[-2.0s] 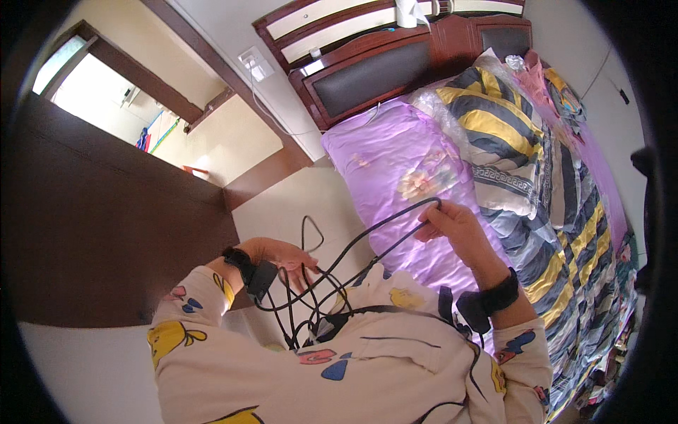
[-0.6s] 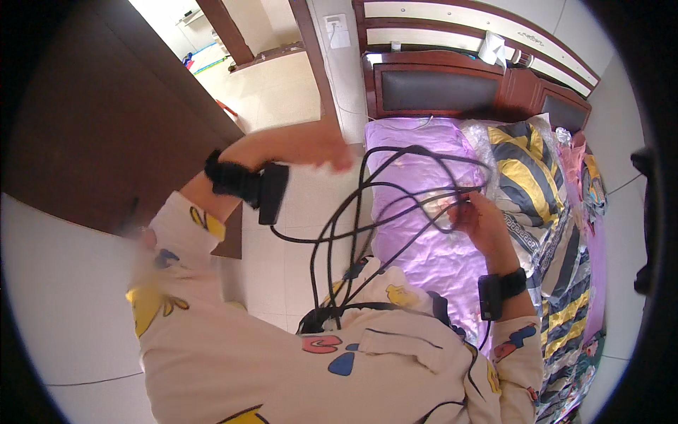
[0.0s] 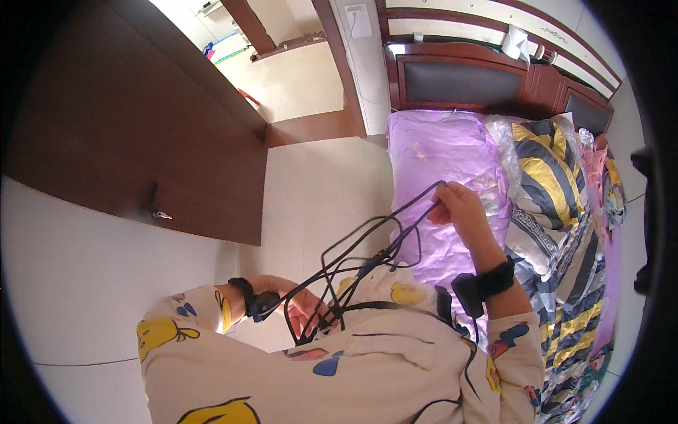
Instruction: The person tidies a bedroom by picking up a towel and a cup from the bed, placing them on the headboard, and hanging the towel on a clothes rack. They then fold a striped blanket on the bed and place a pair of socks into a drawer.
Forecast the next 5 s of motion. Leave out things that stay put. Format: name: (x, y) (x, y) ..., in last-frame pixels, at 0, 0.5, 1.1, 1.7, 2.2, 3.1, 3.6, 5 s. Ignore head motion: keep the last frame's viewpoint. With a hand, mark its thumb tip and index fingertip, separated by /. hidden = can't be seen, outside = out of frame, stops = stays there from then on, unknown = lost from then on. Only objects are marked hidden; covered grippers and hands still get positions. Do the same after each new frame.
black cable: (360, 254) (344, 261) (335, 242) (326, 253) (342, 262) (309, 279) (299, 292) (304, 298)
left hand: (310, 321)/(328, 328) (296, 346)/(306, 340) (311, 325)/(325, 316) (314, 322)/(327, 317) (313, 331)/(319, 311) (287, 321)/(302, 307) (297, 320)/(304, 307) (305, 323)/(308, 303)
right hand: (440, 185)/(435, 199) (430, 202)/(428, 209) (444, 219)/(439, 224) (405, 206)/(392, 214) (479, 208)/(448, 195) (405, 258)/(396, 255) (322, 322)/(310, 310) (324, 318)/(312, 307)

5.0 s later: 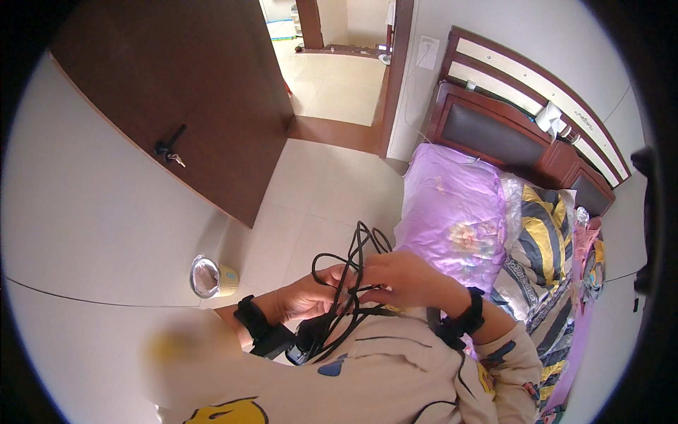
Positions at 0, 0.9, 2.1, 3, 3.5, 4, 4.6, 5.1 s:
black cable: (352, 276) (358, 283) (380, 259) (331, 250) (324, 258) (333, 249) (365, 251) (330, 234)
left hand: (345, 302)/(353, 282) (351, 302)/(368, 291) (350, 296)/(362, 280) (442, 30)/(436, 30) (287, 263)/(294, 266) (289, 289)/(296, 288) (410, 209)/(407, 214) (416, 205)/(379, 202)
right hand: (368, 299)/(361, 285) (370, 303)/(358, 289) (416, 276)/(406, 237) (396, 275)/(398, 233) (354, 251)/(352, 249) (366, 238)/(373, 231) (401, 259)/(404, 248) (407, 264)/(412, 235)

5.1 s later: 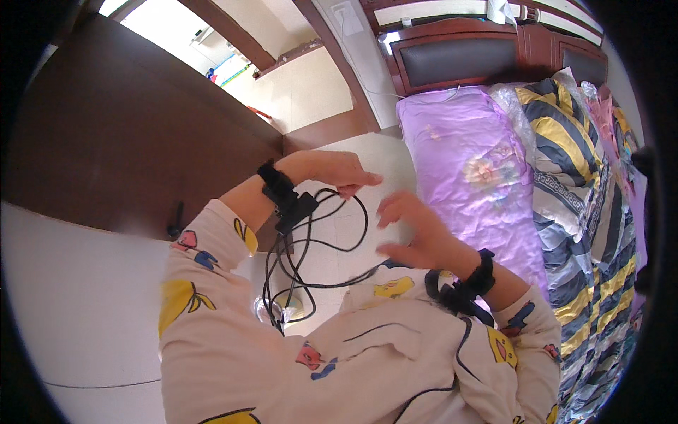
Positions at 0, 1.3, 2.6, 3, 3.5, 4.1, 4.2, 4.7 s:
black cable: (309, 249) (348, 262) (314, 250) (315, 265) (319, 291) hidden hidden hidden
left hand: (380, 182)/(343, 197) (367, 138)/(370, 136) (304, 181)/(317, 175) (304, 244)/(314, 245) (289, 299)/(295, 301) (295, 268)/(298, 266) (296, 263)/(299, 261) (292, 256)/(295, 254)
right hand: (380, 251)/(372, 221) (416, 194)/(421, 191) (388, 215)/(389, 210) (375, 205)/(377, 203) (422, 241)/(416, 231) (442, 388)/(440, 388) (434, 391)/(433, 391) (431, 387)/(429, 387)

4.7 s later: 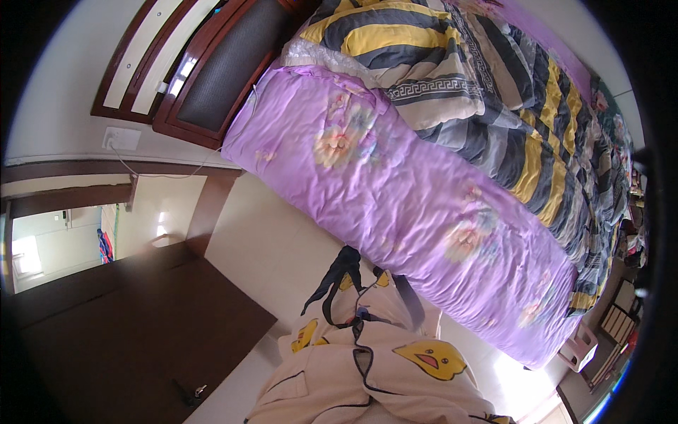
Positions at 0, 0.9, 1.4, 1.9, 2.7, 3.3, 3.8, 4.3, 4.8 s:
black cable: hidden (232, 410) (232, 410) (232, 410) (313, 184) hidden hidden hidden hidden
yellow and grey striped blanket: (503, 122) (503, 122) (503, 122) (503, 122) (503, 122) (503, 122) (495, 96) (492, 104) (484, 182)
left hand: (260, 366)/(261, 360) (185, 331)/(187, 324) (96, 78)/(102, 73) unknown
right hand: (457, 343)/(457, 342) (460, 336)/(461, 334) (473, 333)/(475, 330) (413, 221)/(407, 192) (329, 151)/(322, 164) (477, 192)/(474, 188) (516, 196)/(511, 194) (553, 204)/(547, 196) (452, 279)/(448, 273)

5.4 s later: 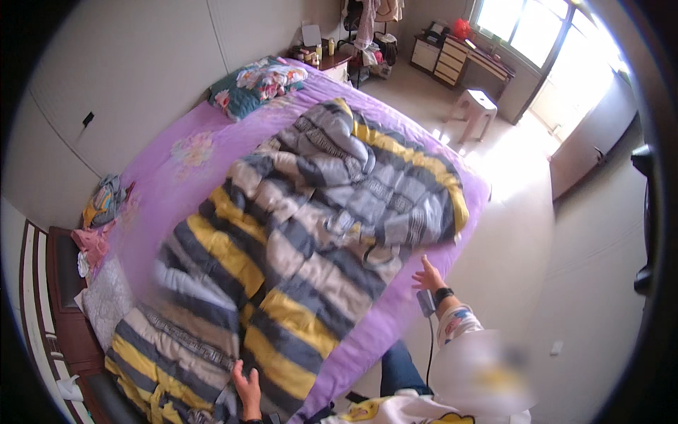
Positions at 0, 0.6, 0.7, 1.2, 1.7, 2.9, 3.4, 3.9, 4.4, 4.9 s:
yellow and grey striped blanket: (286, 260) (305, 222) (308, 217) (301, 227) (306, 239) (229, 325) (217, 343) (237, 310) (216, 340) (201, 345)
left hand: (253, 371)/(240, 363) (343, 306)/(325, 292) (333, 293)/(312, 277) (368, 322)/(356, 302) (357, 321)/(349, 310) (184, 401)/(175, 412) outside (130, 420)/(132, 406) outside (83, 380)/(71, 375)
right hand: (423, 255)/(421, 263) (442, 148)/(438, 148) (415, 127)/(411, 123) (418, 169)/(413, 177) (432, 159)/(430, 160) (289, 286)/(287, 289) (203, 332)/(204, 335) (224, 327)/(225, 337) (315, 289)/(313, 278) (245, 188)/(247, 185)

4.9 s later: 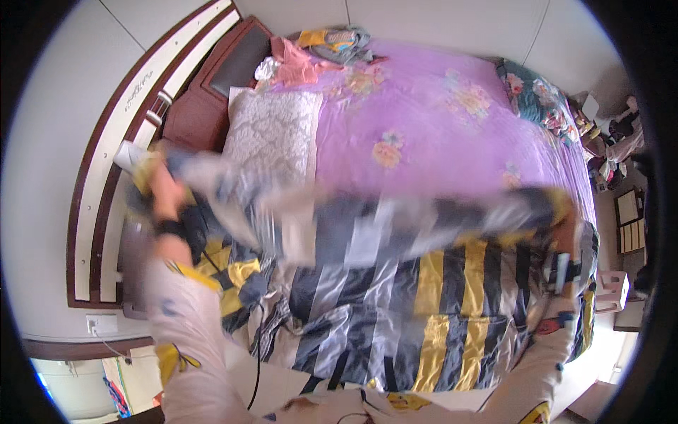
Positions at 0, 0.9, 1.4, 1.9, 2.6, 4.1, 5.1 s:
yellow and grey striped blanket: (381, 270) (370, 233) (415, 247) (415, 247) (415, 247) (547, 276) (517, 285)
left hand: (178, 177)/(164, 160) (204, 223)/(202, 225) (277, 240)/(270, 231) (419, 316)/(418, 313) (500, 282)/(491, 286) (512, 292)/(505, 279) (508, 284)/(504, 288)
right hand: (541, 210)/(537, 205) (477, 258)/(472, 258) (474, 305)/(469, 307) (508, 342)/(517, 328) (565, 304)/(555, 302) (604, 290)/(606, 281) (586, 283)/(583, 282)

